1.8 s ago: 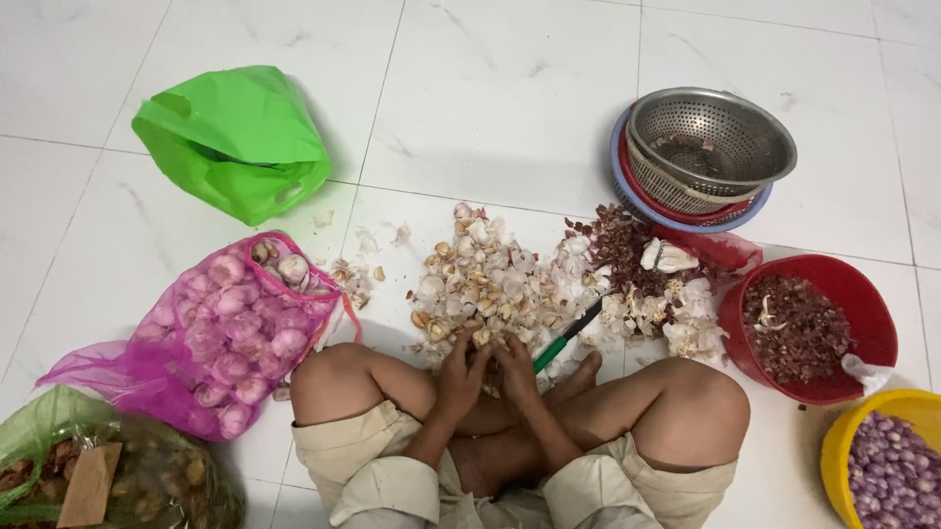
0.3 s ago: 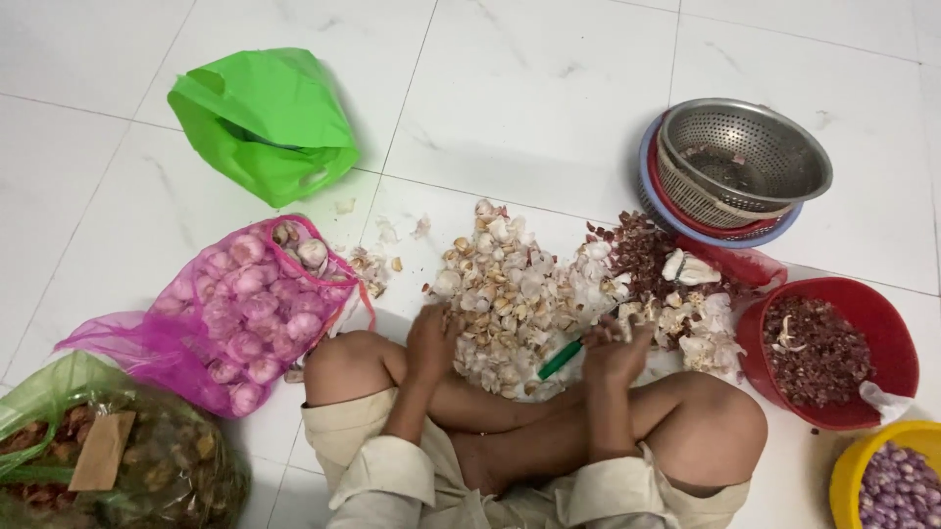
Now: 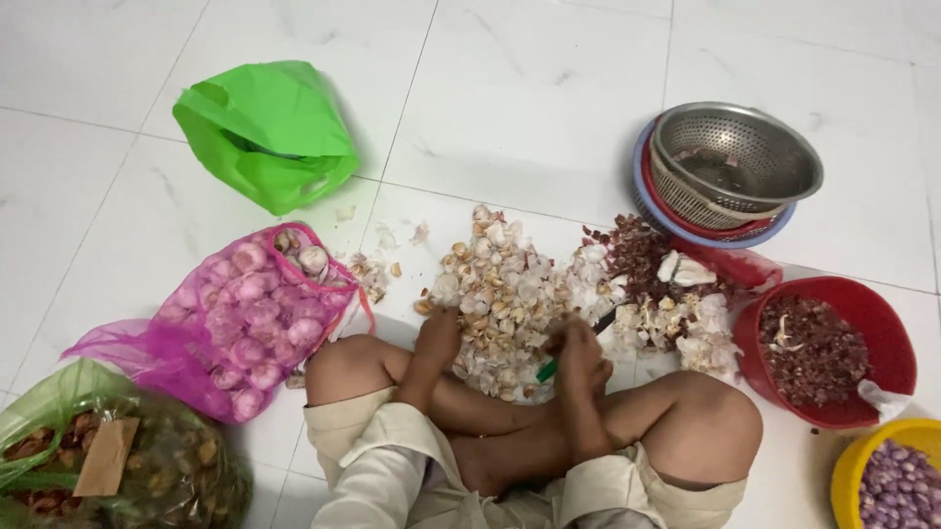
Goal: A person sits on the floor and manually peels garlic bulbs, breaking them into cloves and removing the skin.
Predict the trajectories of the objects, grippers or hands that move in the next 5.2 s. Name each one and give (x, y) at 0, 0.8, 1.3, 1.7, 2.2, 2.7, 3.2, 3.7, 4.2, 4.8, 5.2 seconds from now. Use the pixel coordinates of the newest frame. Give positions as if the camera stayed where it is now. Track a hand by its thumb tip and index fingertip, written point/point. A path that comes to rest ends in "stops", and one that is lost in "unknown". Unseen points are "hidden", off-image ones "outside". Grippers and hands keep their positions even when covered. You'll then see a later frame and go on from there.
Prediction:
green-handled knife: (559, 363) (559, 363) (559, 363) (559, 363) (559, 363) (559, 363) (559, 363) (559, 363) (577, 344) (536, 359) (505, 353)
partly broken garlic bulb: (445, 313) (484, 340) (484, 343) (490, 348) (475, 340) hidden hidden hidden hidden hidden hidden
whole white garlic bulb: (313, 259) (313, 259) (313, 259) (313, 259) (313, 259) (313, 259) (297, 255) (315, 252) (402, 288) (440, 335) (450, 348)
left hand: (458, 326)/(457, 311) (487, 346)/(481, 316) (493, 356)/(489, 335) (498, 359)/(494, 343) (484, 339)/(486, 330) (400, 286)/(401, 277) (319, 273)/(292, 256) (327, 268)/(305, 252) (423, 299)/(399, 274) (433, 330)/(441, 317) (451, 356)/(449, 322)
right hand: (570, 314)/(561, 311) (510, 338)/(504, 328) (499, 335)/(488, 343) (511, 326)/(500, 353) (521, 330)/(512, 338) (649, 329)/(619, 319) (569, 323)/(562, 312) (590, 329)/(598, 326) (577, 335)/(606, 329) (540, 334)/(530, 321) (504, 353)/(497, 335)

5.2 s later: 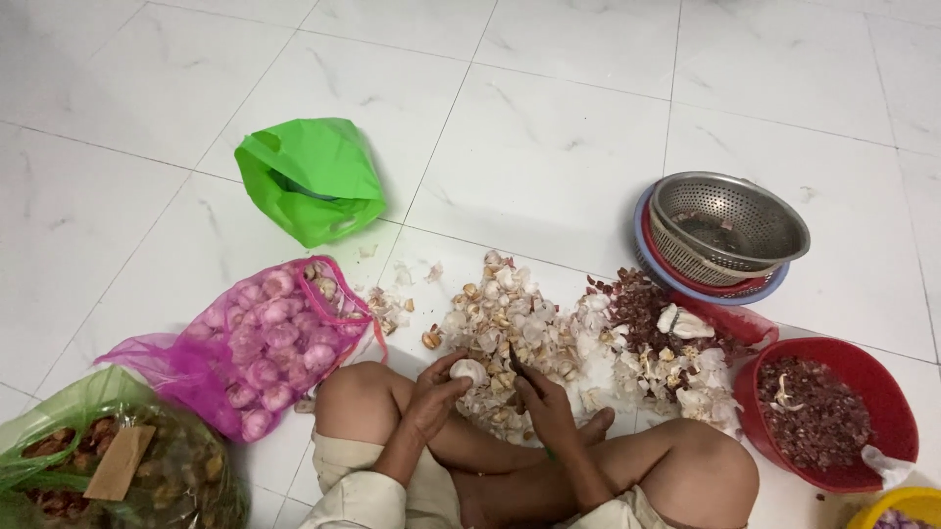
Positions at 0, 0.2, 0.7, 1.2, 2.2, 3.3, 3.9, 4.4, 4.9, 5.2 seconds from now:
green-handled knife: (522, 375) (513, 383) (467, 391) (473, 386) (580, 387) (499, 379) (501, 381) (500, 382) (535, 415) (580, 389)
whole white garlic bulb: (468, 373) (467, 368) (459, 373) (463, 378) (488, 370) (475, 362) (481, 363) stops
left hand: (466, 383)/(464, 352) (455, 367)/(465, 352) (443, 358)/(468, 364) (450, 367)/(467, 366) (473, 354)/(488, 348) (472, 359)/(472, 342) (478, 364)/(475, 343) (478, 367)/(473, 346) (479, 370)/(479, 349) (467, 368)/(478, 348)
right hand: (519, 382)/(512, 365) (501, 386)/(500, 353) (466, 402)/(470, 362) (470, 394)/(469, 361) (599, 350)/(593, 365) (500, 378)/(492, 350) (497, 377)/(495, 351) (497, 376)/(490, 351) (526, 357)/(513, 358) (590, 358)/(619, 369)

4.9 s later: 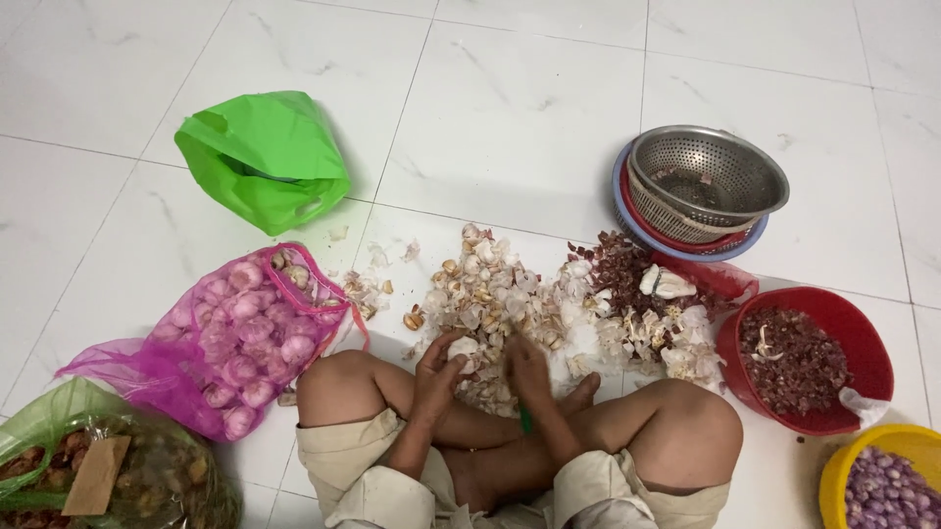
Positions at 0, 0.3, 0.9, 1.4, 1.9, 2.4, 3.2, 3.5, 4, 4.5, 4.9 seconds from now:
green-handled knife: (522, 394) (565, 362) (565, 349) stops
whole white garlic bulb: (463, 354) (465, 354) (473, 366) (475, 364) (473, 366) (476, 359) (464, 360) (463, 357) (467, 357) (474, 358) (484, 354)
left hand: (463, 353)/(461, 332) (450, 353)/(460, 332) (461, 353)/(469, 341) (467, 351)/(481, 360) (462, 352)/(471, 349) (462, 342)/(470, 341) (461, 346)/(466, 350) (461, 344)/(464, 351) (467, 345)/(467, 349) (474, 346)/(471, 352) (456, 342)/(468, 356)
right hand: (509, 337)/(496, 339) (574, 331)/(603, 339) (480, 354)/(475, 342) (488, 353)/(475, 352) (486, 343)/(470, 353) (466, 351)/(473, 347) (481, 335)/(470, 355) (483, 346)/(467, 345) (487, 346)/(472, 339) (493, 344)/(484, 344) (514, 325)/(495, 339)

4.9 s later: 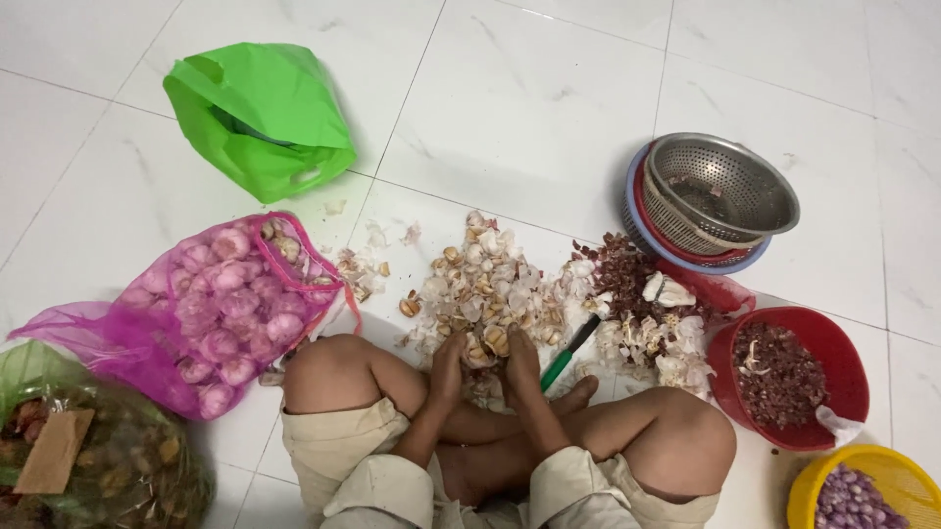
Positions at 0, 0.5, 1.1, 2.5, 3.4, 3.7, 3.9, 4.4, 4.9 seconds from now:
whole white garlic bulb: (484, 347) (476, 350) (480, 346) (488, 345) (481, 347) (478, 338) (476, 335) (479, 333) (465, 337)
left hand: (456, 331)/(465, 347) (484, 350)/(479, 343) (481, 342)/(483, 333) (485, 347)/(478, 341) (484, 349)/(475, 347) (475, 335)/(473, 323) (483, 335)/(477, 323) (468, 330)/(471, 322) (460, 319)/(465, 325)
right hand: (518, 320)/(497, 332) (495, 326)/(492, 351) (501, 322)/(489, 349) (491, 334)/(503, 329) (488, 330)/(508, 328) (489, 324)/(503, 323) (488, 328)/(504, 315) (486, 332)/(490, 331) (505, 321)/(497, 315)

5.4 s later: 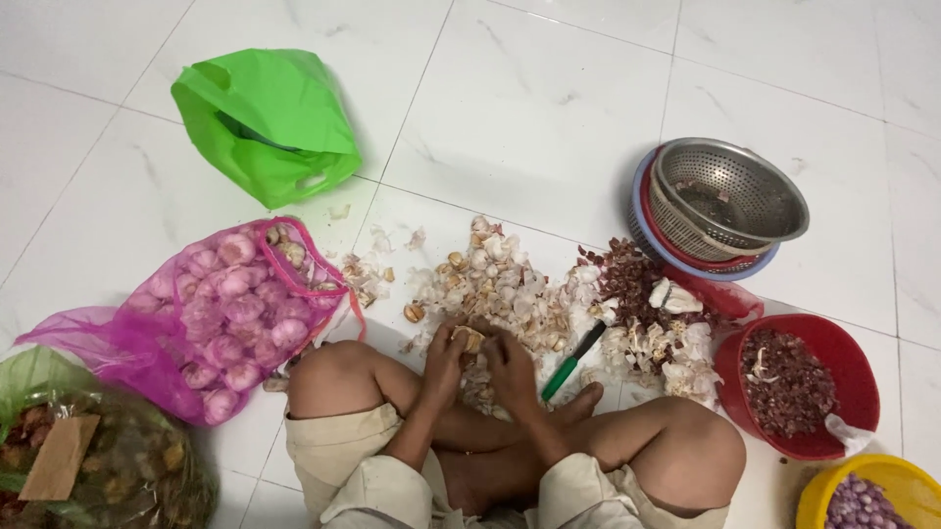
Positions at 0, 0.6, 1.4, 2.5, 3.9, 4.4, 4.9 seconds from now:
whole white garlic bulb: (469, 339) (482, 356) (478, 355) (480, 355) (474, 349) (486, 346) (482, 347)
left hand: (462, 331)/(464, 314) (472, 333)/(478, 346) (464, 344)/(477, 361) (462, 342)/(476, 353) (463, 342)/(476, 358) (472, 338)/(481, 332) (481, 345)/(479, 333)
right hand: (485, 342)/(485, 332) (502, 347)/(486, 354) (473, 348)/(479, 345) (499, 337)/(479, 337) (471, 349)/(474, 355) (515, 333)/(488, 335) (495, 339)/(487, 352)

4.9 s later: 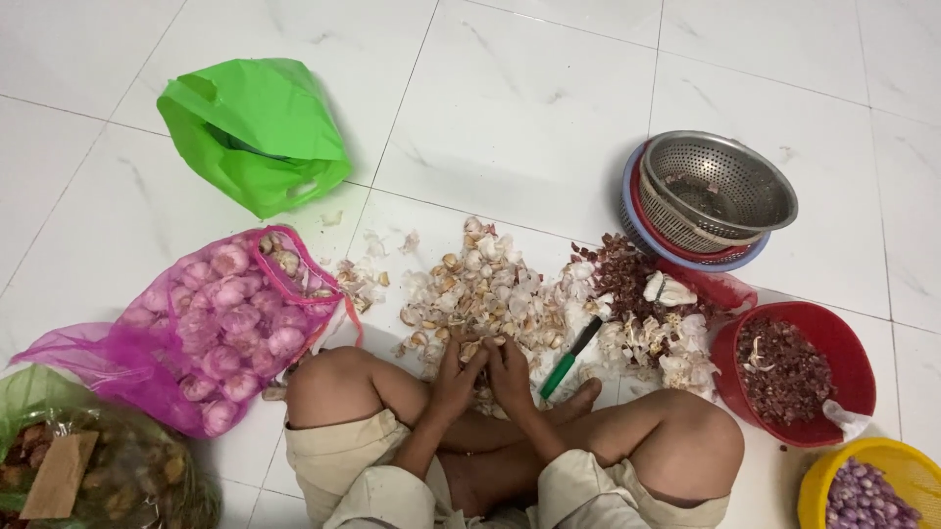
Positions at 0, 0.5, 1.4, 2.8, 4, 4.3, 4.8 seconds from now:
right hand: (491, 340)/(483, 354) (486, 341)/(482, 338) (486, 339)/(486, 366) (509, 331)/(491, 344) (495, 333)/(487, 340) (485, 345)/(492, 333) (487, 338)/(484, 338)

